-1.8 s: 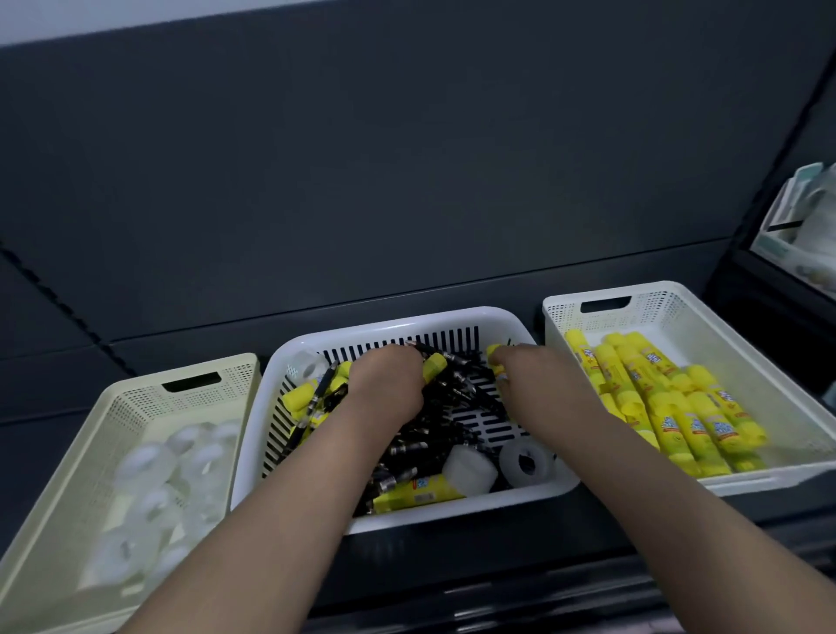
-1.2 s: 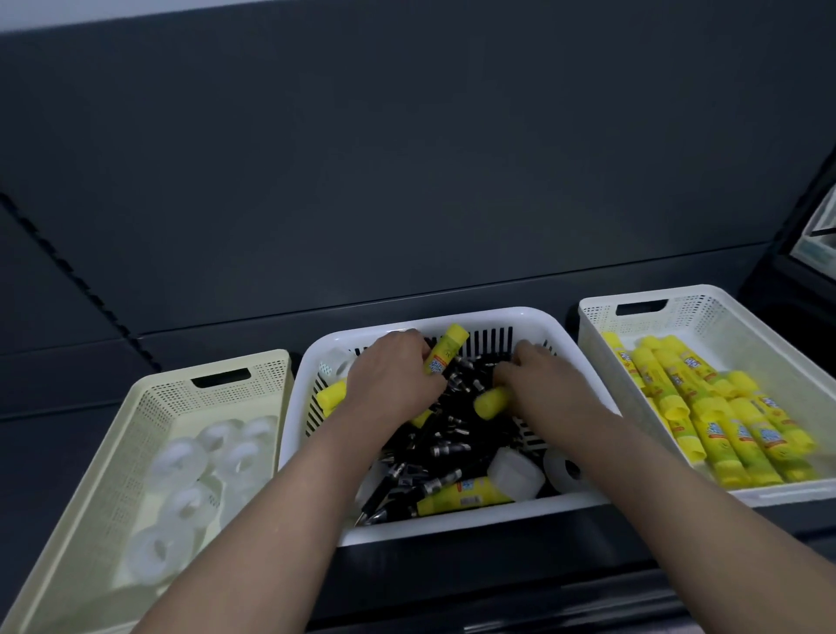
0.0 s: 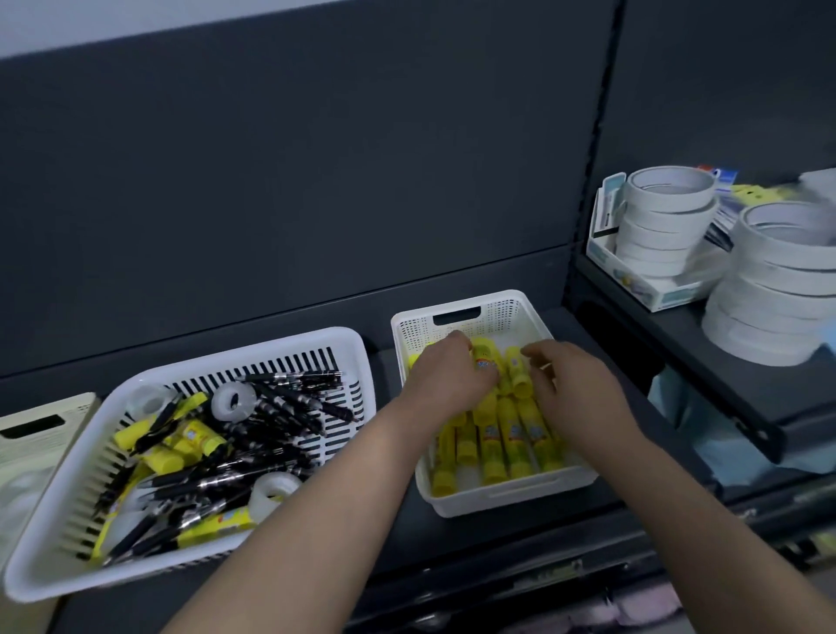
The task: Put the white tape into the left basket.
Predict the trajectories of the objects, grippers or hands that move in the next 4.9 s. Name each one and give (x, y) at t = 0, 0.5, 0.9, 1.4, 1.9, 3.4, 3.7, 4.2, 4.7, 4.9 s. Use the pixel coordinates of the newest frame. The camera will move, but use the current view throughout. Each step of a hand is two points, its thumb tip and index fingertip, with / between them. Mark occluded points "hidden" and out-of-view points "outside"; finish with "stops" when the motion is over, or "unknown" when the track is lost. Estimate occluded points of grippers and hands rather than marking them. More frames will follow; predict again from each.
white tape roll: (274, 497) (274, 497) (280, 498) (216, 433) (7, 453) outside stops
white tape roll: (340, 482) (340, 482) (340, 482) (299, 455) (78, 425) hidden hidden hidden hidden hidden
yellow glue stick: (201, 437) (201, 437) (201, 437) (201, 437) (201, 437) (201, 437) (201, 437) (194, 412) (271, 386) (338, 369)
yellow glue stick: (165, 459) (165, 459) (165, 459) (165, 459) (165, 459) (165, 459) (165, 459) (166, 455) (210, 397) (275, 381)
left hand: (492, 360)/(470, 346) (336, 390)/(328, 387) (256, 516)/(278, 488) (206, 437)/(206, 433) outside (128, 448)/(143, 427) (146, 442)/(180, 411) (112, 456)/(162, 425) (214, 388)/(199, 387) (277, 358)/(270, 348)
right hand: (534, 367)/(520, 350) (409, 376)/(398, 369) (305, 429)/(295, 420) (292, 432)/(299, 432) (67, 419)/(67, 388) (212, 439)/(210, 430) (210, 417)/(207, 410) (204, 425)/(204, 416) (273, 400)/(271, 384) (332, 380)/(340, 356)

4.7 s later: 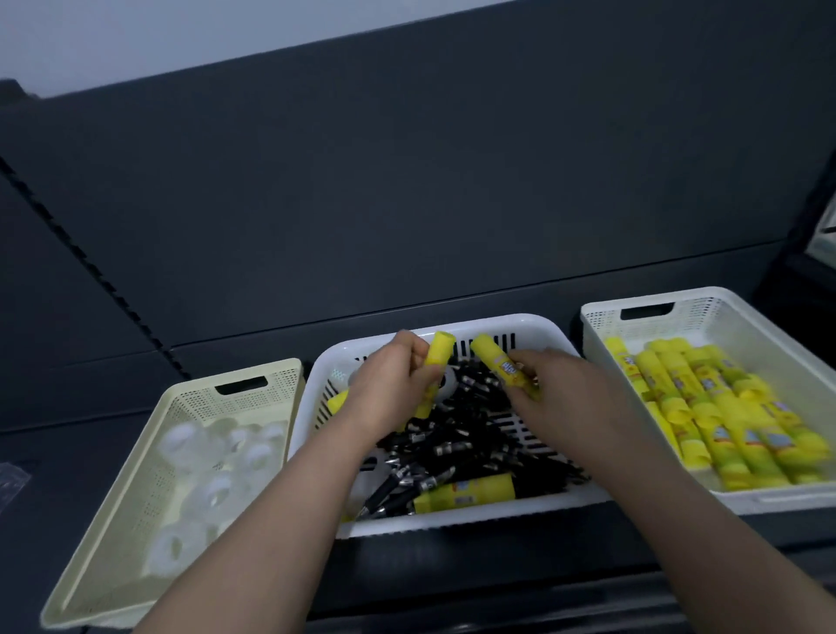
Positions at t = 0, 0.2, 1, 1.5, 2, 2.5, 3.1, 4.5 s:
yellow glue stick: (500, 363) (576, 352) (676, 362) hidden hidden hidden hidden hidden
yellow glue stick: (434, 370) (507, 359) hidden hidden hidden hidden hidden hidden
white tape roll: (445, 382) (445, 382) (445, 382) (445, 382) (427, 373) (418, 380) (220, 448) hidden
white tape roll: (348, 373) (348, 373) (348, 373) (348, 373) (348, 373) (363, 354) hidden hidden
yellow glue stick: (340, 401) (340, 401) (340, 401) (340, 401) (340, 401) (340, 401) (340, 401) (355, 372)
left hand: (442, 361)/(426, 359) (515, 335)/(499, 326) (605, 326)/(595, 322) (416, 381)/(413, 384) (335, 389)/(335, 380) (351, 360)/(339, 341) (130, 483)/(153, 471) (326, 383)/(330, 376)
right hand: (511, 377)/(500, 362) (577, 361)/(575, 338) (672, 349)/(656, 333) (485, 376)/(477, 371) (448, 379)/(435, 370) (430, 383)/(429, 376) (223, 443)/(222, 433) (407, 402)/(398, 399)

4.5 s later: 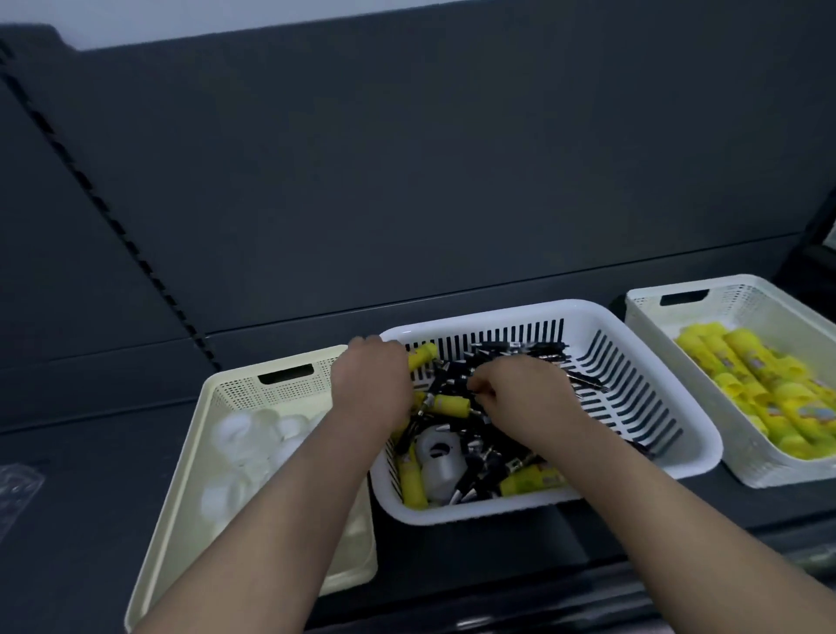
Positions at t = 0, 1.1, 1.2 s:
yellow glue stick: (419, 357) (661, 316) (687, 319)
yellow glue stick: (448, 405) (742, 328) (780, 327)
left hand: (391, 368)/(392, 362) (655, 318)/(643, 316) (684, 319)/(667, 317)
right hand: (481, 385)/(467, 383) (762, 337)/(766, 319) (800, 331)/(805, 321)

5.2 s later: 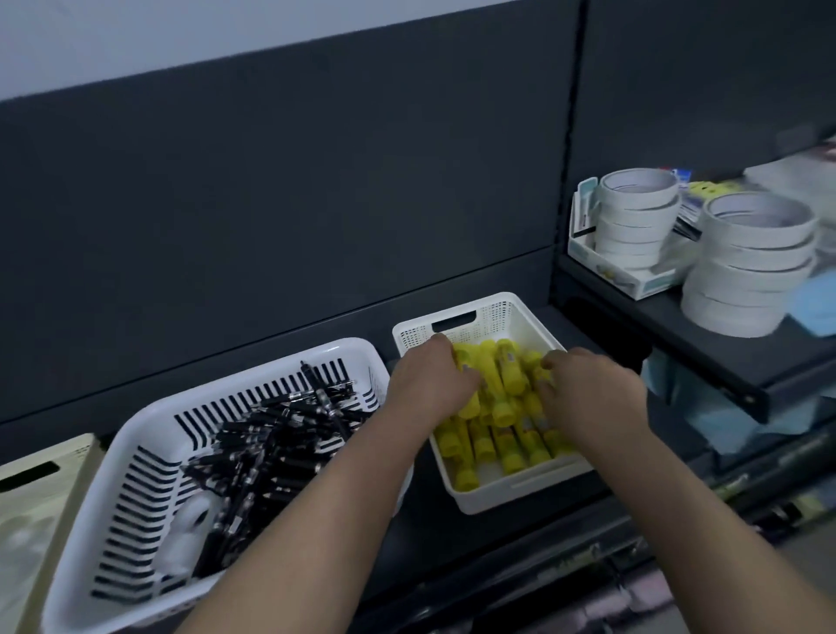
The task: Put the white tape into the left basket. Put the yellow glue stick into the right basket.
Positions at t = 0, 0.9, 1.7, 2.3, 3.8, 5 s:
white tape roll: (196, 516) (196, 516) (153, 468) (77, 486) hidden hidden
white tape roll: (178, 553) (178, 553) (132, 528) (73, 502) outside outside
cream plastic basket: (33, 539) (33, 539) (33, 539) (33, 539) outside outside
left hand: (470, 362)/(450, 350) (163, 536)/(166, 527) (103, 481)/(91, 491) (21, 506)/(11, 512) outside outside
right hand: (548, 373)/(548, 365) (248, 468)/(244, 466) (174, 508)/(177, 497) (140, 481)/(141, 470) outside/(3, 554) outside

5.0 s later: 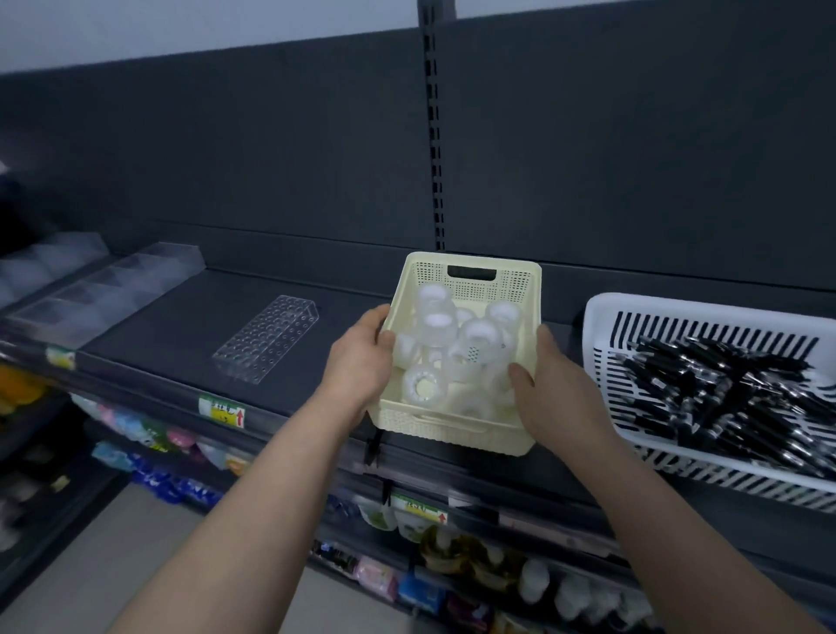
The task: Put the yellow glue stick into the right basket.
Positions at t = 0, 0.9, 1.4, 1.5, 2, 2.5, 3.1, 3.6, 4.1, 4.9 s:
cream plastic basket: (457, 353) outside outside outside outside (67, 276) (75, 280) stops
left hand: (383, 325)/(392, 298) outside outside outside outside (29, 247)/(38, 245) (31, 270)/(41, 262) outside/(7, 251) outside/(12, 251) (35, 267)/(54, 262)
right hand: (513, 360)/(536, 320) outside outside outside outside/(22, 246) (54, 264)/(82, 260) (56, 277)/(80, 271) outside/(12, 248) (1, 269)/(27, 253) (44, 274)/(61, 251)

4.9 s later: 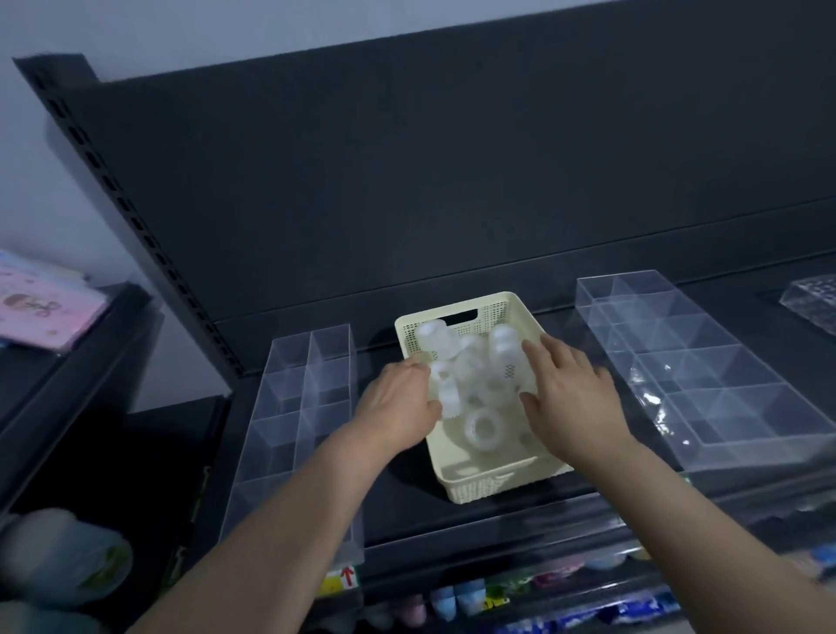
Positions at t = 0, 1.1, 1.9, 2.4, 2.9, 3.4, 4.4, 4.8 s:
white tape roll: (432, 336) (325, 313) hidden hidden (289, 369) (289, 369) (289, 369) hidden
white tape roll: (507, 362) (390, 329) (284, 348) (286, 358) (294, 353) (294, 353) (294, 353) hidden
white tape roll: hidden hidden hidden hidden hidden hidden (431, 335) (325, 325)
white tape roll: (503, 337) (503, 337) (503, 337) (503, 337) (503, 337) (503, 337) (500, 336) (396, 344)
left hand: (434, 395)/(429, 377) (313, 319)/(312, 305) (237, 341)/(244, 326) (247, 336)/(268, 320) (421, 341)/(433, 333) (453, 376)/(442, 370) (415, 323)/(421, 316) (309, 317)/(316, 307)
right hand: (526, 385)/(527, 337) (398, 328)/(387, 304) (282, 334)/(276, 319) (309, 335)/(295, 330) (514, 346)/(494, 341) (501, 360)/(490, 352) (485, 353)/(493, 349) (386, 334)/(387, 313)

